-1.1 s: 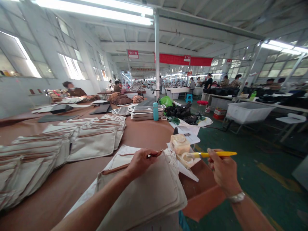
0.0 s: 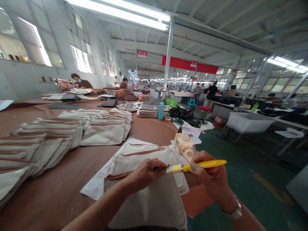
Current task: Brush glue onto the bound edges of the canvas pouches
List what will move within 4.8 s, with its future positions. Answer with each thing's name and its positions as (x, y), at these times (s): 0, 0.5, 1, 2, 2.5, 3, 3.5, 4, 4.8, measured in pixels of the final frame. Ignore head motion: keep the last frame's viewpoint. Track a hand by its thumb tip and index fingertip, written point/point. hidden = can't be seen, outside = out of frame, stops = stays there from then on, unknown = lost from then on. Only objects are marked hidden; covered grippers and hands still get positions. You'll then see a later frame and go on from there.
yellow-handled glue brush: (197, 166) (197, 167) (197, 170) (189, 176) (212, 174) (233, 173) (208, 174) (188, 167) (180, 180)
cream canvas pouch with brown trim: (144, 201) (142, 208) (138, 208) (138, 210) (202, 136) (127, 180) (130, 184) (129, 200) (132, 215)
left hand: (169, 172)/(170, 176) (162, 181)/(162, 181) (166, 192)/(166, 194) (164, 190)/(164, 193) (165, 98)/(160, 100) (112, 151)/(112, 152) (147, 152)/(145, 154) (150, 175)/(150, 173) (153, 189)/(151, 191)
right hand: (193, 162)/(194, 165) (191, 164)/(193, 169) (187, 169)/(191, 175) (187, 174)/(191, 180) unknown

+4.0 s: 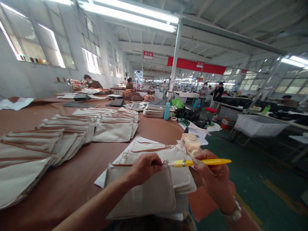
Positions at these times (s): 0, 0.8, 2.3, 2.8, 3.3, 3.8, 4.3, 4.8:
yellow-handled glue brush: (199, 162) (192, 174) hidden hidden (225, 156) (203, 149) (213, 153) (214, 156)
cream canvas pouch with brown trim: (141, 191) (143, 205) (147, 204) (113, 130) (114, 135) stops
cream canvas pouch with brown trim: (166, 159) (166, 159) (166, 159) (166, 159) (166, 159) (162, 169) (159, 175) (152, 198)
left hand: (160, 169)/(160, 168) (164, 182)/(162, 184) (150, 198)/(143, 198) (119, 116)/(118, 114) (165, 151)/(163, 152) (168, 151)/(167, 152) (173, 153)/(173, 157) (174, 167)/(176, 169)
right hand: (193, 159)/(194, 163) (191, 170)/(192, 176) unknown

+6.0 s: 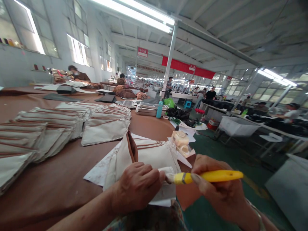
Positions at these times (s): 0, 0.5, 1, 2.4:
yellow-handled glue brush: (205, 177) hidden hidden (189, 158)
cream canvas pouch with brown trim: (132, 164) (178, 153) (134, 170) (137, 193)
left hand: (161, 182)/(162, 180) (165, 107)/(166, 128) (144, 144)/(139, 148) (161, 171)/(163, 172)

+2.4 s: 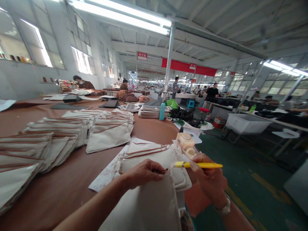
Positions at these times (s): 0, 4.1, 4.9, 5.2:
yellow-handled glue brush: (197, 165) (197, 148) (209, 153) (222, 159)
cream canvas pouch with brown trim: (142, 205) (104, 144) stops
cream canvas pouch with brown trim: (152, 158) (152, 158) (152, 175) (153, 184)
left hand: (166, 180)/(169, 181) (164, 145)/(164, 142) (166, 155)/(165, 156) (167, 168)/(165, 164)
right hand: (193, 165)/(193, 170) (194, 146)/(196, 150) (206, 151)/(207, 154) (217, 154)/(216, 157)

